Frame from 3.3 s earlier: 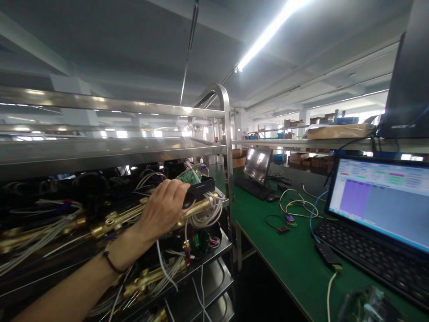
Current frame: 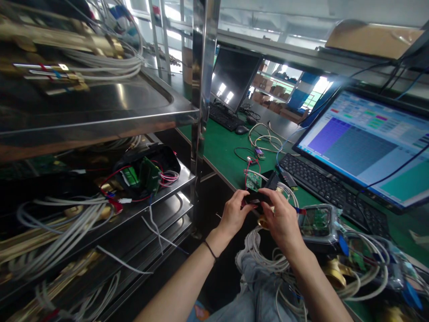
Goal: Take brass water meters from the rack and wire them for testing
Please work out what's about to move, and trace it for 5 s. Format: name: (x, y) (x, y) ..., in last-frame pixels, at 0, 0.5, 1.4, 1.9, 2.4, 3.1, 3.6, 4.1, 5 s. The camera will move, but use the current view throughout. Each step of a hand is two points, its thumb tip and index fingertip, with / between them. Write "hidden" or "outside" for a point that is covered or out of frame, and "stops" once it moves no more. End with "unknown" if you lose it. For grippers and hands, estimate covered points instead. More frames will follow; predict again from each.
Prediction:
brass water meter with open black housing: (263, 193) (263, 194) (274, 198) (288, 201) (297, 203) stops
left hand: (254, 204)/(251, 198) (253, 205)/(251, 198) (265, 211)/(266, 201) (287, 214)/(287, 203) (298, 217)/(295, 207) stops
right hand: (266, 204)/(258, 192) (267, 203)/(259, 192) (287, 207)/(291, 190) (307, 216)/(302, 208) (313, 216)/(304, 213) (312, 219)/(309, 217) (310, 216)/(307, 217) (310, 217)/(306, 215) (313, 218)/(306, 214)

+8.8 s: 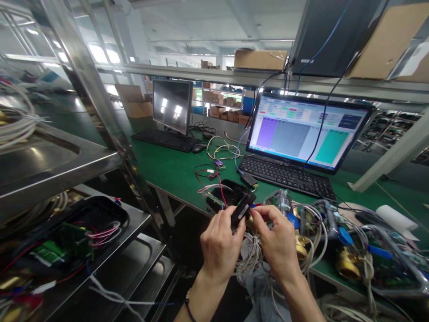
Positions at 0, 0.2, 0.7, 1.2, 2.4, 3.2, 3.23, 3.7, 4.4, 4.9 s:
brass water meter with open black housing: (237, 204) (238, 204) (238, 204) (236, 203) (235, 202) (236, 204) (236, 204) (226, 205) stops
left hand: (241, 217)/(237, 210) (240, 217)/(238, 210) (241, 217)/(238, 210) (239, 218)/(236, 210) (236, 215)/(233, 208) (238, 218)/(233, 211) (238, 219)/(233, 212) (219, 217)/(209, 211) (270, 238)/(268, 240) (274, 236)/(271, 239)
right hand: (256, 211)/(252, 214) (255, 210)/(253, 209) (253, 207)/(251, 211) (253, 210)/(251, 214) (244, 212)/(249, 204) (248, 220)/(246, 221) (248, 222)/(246, 223) (274, 261)/(274, 262) (283, 236)/(283, 235) (285, 235)/(283, 233)

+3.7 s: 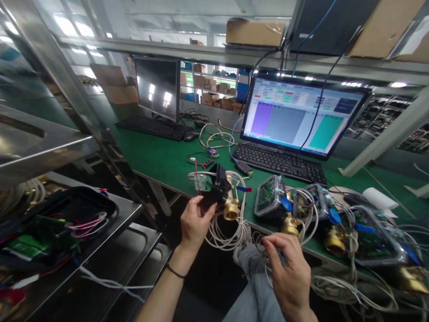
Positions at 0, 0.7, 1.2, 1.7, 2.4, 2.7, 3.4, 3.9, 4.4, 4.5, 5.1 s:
left hand: (213, 205)/(203, 199) (264, 222)/(262, 224) (267, 221)/(264, 224) (266, 220)/(264, 223) (267, 223)/(267, 223) (267, 227)/(266, 221) (267, 221)/(268, 222) (266, 220)/(266, 221) (266, 219)/(267, 222) (265, 219)/(267, 221) (262, 218)/(261, 220)
right hand: (267, 243)/(267, 243) (276, 220)/(276, 219) (278, 219)/(276, 217) (279, 217)/(277, 216) (277, 228)/(275, 224) (278, 226)/(278, 225) (278, 219)/(279, 218) (278, 218)/(278, 216) (278, 218)/(277, 215) stops

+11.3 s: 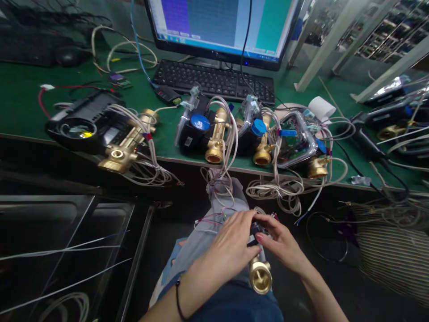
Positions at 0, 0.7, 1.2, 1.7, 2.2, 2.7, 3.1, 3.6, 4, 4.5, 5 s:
brass water meter with open black housing: (255, 249) (258, 247) (257, 247) (259, 248) (262, 250) (264, 251) (270, 250) stops
left hand: (256, 249)/(260, 221) (252, 248)/(251, 233) (251, 247)/(250, 232) (254, 249)/(253, 233) (256, 250)/(254, 235) (258, 253)/(257, 238) (274, 259)/(271, 252) stops
right hand: (257, 237)/(254, 218) (263, 240)/(260, 223) (264, 240)/(260, 223) (265, 243)/(263, 227) (268, 243)/(264, 227) (276, 235)/(268, 221) (286, 252)/(282, 248) (286, 253)/(284, 255) (288, 256)/(285, 257) (287, 254)/(287, 254) (287, 251)/(286, 255)

